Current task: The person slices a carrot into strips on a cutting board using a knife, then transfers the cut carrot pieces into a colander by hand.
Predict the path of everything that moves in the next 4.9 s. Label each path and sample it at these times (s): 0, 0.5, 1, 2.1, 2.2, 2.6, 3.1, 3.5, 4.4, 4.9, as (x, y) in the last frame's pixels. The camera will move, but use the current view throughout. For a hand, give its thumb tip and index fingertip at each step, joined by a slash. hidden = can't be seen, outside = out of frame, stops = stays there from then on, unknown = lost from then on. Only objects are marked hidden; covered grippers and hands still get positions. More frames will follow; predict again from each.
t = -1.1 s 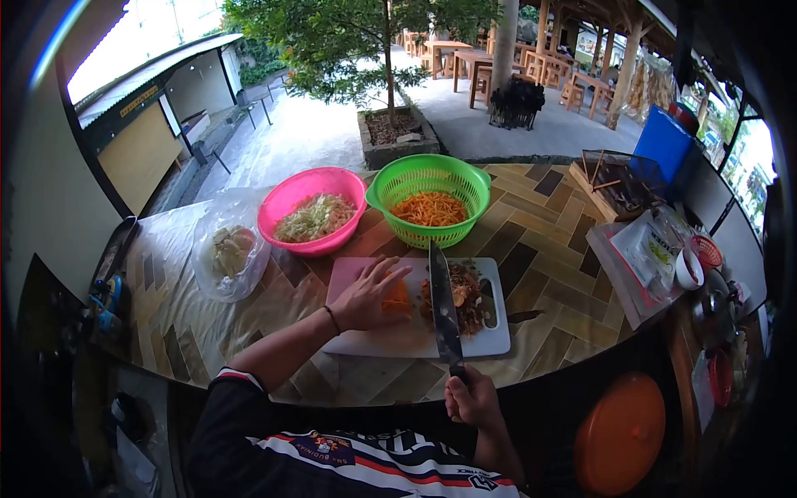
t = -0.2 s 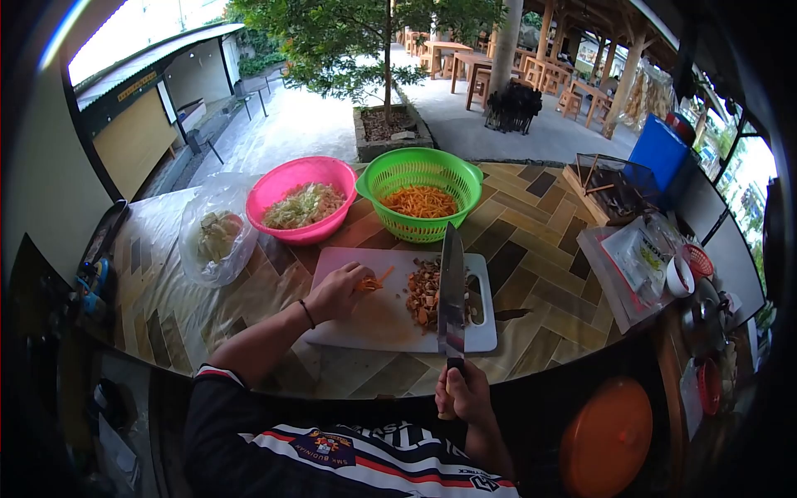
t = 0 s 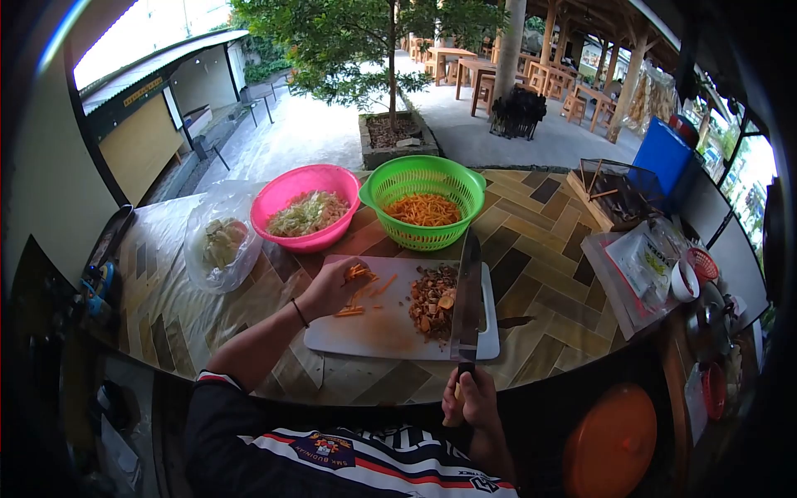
handful of julienned carrot: (356, 271) (428, 167) (420, 178) hidden hidden hidden hidden hidden hidden hidden
small bunch of carrot strips: (350, 312) (350, 312) (350, 312) (350, 312) (350, 312) (351, 311) (372, 288) hidden hidden hidden
left hand: (367, 280)/(367, 271) (435, 174)/(429, 172) (432, 165)/(425, 163) (392, 203)/(413, 192) (383, 230)/(402, 216) (350, 315)/(348, 310) (376, 293)/(369, 290) (374, 295)/(371, 292) (435, 184)/(437, 185) (393, 285)/(390, 274)

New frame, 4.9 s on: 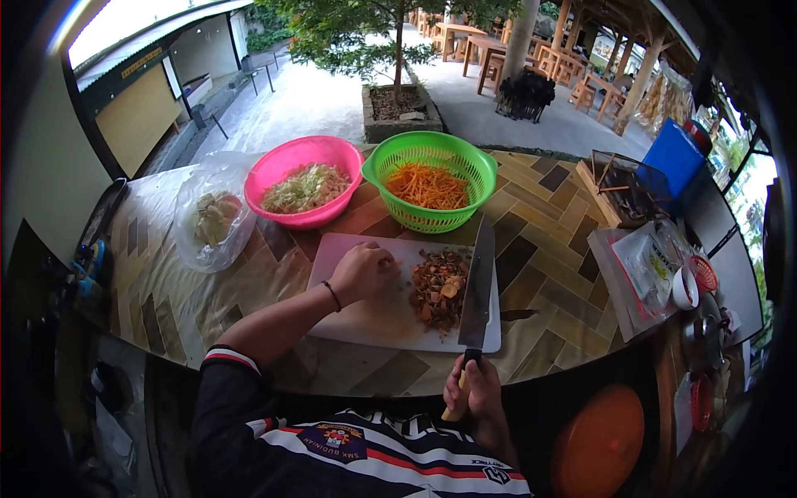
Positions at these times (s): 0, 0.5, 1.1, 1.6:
left hand: (394, 269)/(391, 257) (373, 289)/(373, 283) (415, 209)/(415, 205) (448, 175)/(457, 180)

